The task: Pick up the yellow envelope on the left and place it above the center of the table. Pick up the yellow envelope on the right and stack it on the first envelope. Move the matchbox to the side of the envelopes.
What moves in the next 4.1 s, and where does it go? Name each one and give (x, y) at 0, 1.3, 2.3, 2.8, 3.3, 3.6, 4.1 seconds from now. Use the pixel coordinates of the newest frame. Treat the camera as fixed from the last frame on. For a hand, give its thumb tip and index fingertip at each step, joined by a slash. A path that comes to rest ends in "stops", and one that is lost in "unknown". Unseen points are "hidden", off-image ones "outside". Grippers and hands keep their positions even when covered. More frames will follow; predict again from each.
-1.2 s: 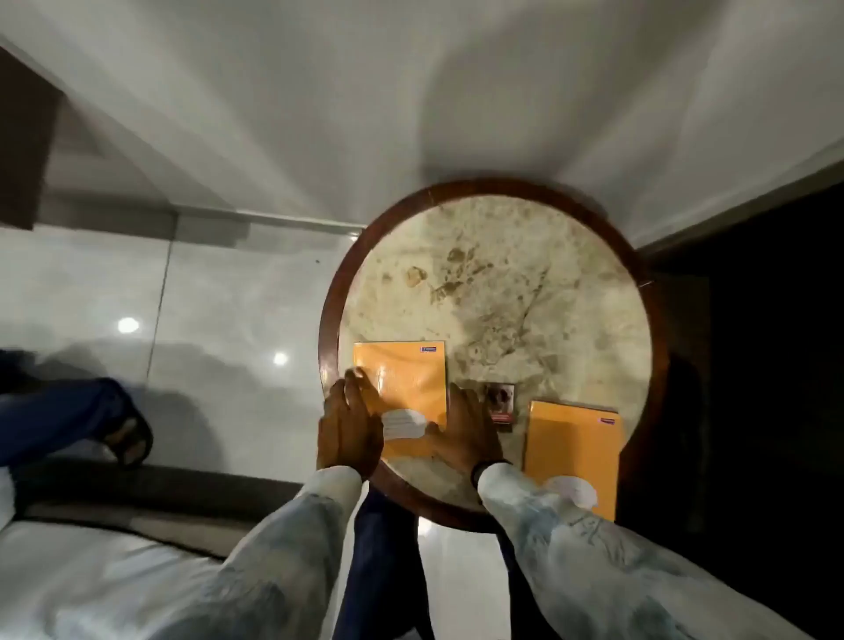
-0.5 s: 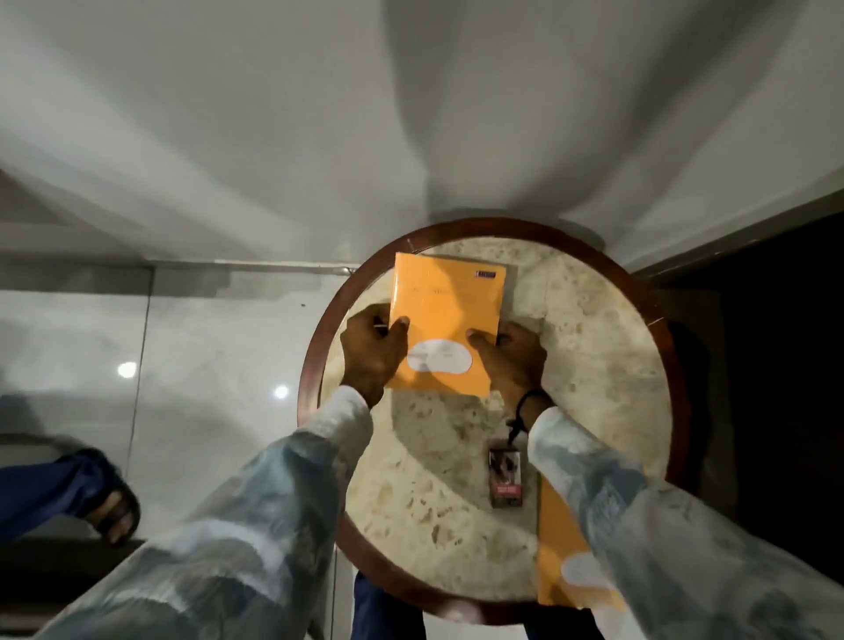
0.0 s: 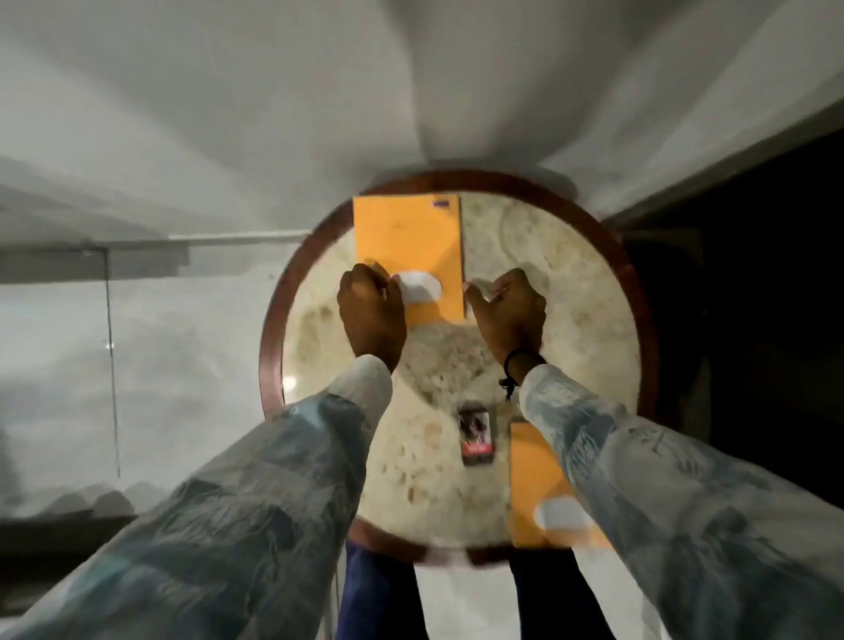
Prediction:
yellow envelope with white label: (410, 259) (416, 267) (414, 221) hidden hidden hidden hidden
yellow envelope with white label: (549, 486) (430, 250) (412, 238) (403, 247) (412, 246) stops
small red and black matchbox: (476, 434) (476, 434) (476, 434) (476, 434) (476, 434) (496, 374) (522, 242)
left hand: (388, 278)/(383, 291) (398, 258)/(369, 241) (382, 253)/(355, 218) (386, 255)/(357, 248) (423, 251)/(396, 211) (437, 260)/(408, 220) (436, 262)/(407, 219)
right hand: (466, 286)/(491, 295) (455, 275)/(475, 266) (441, 251)/(462, 226) (427, 242)/(452, 259) (453, 412)/(499, 380) (478, 382)/(503, 352) (502, 253)/(539, 230)

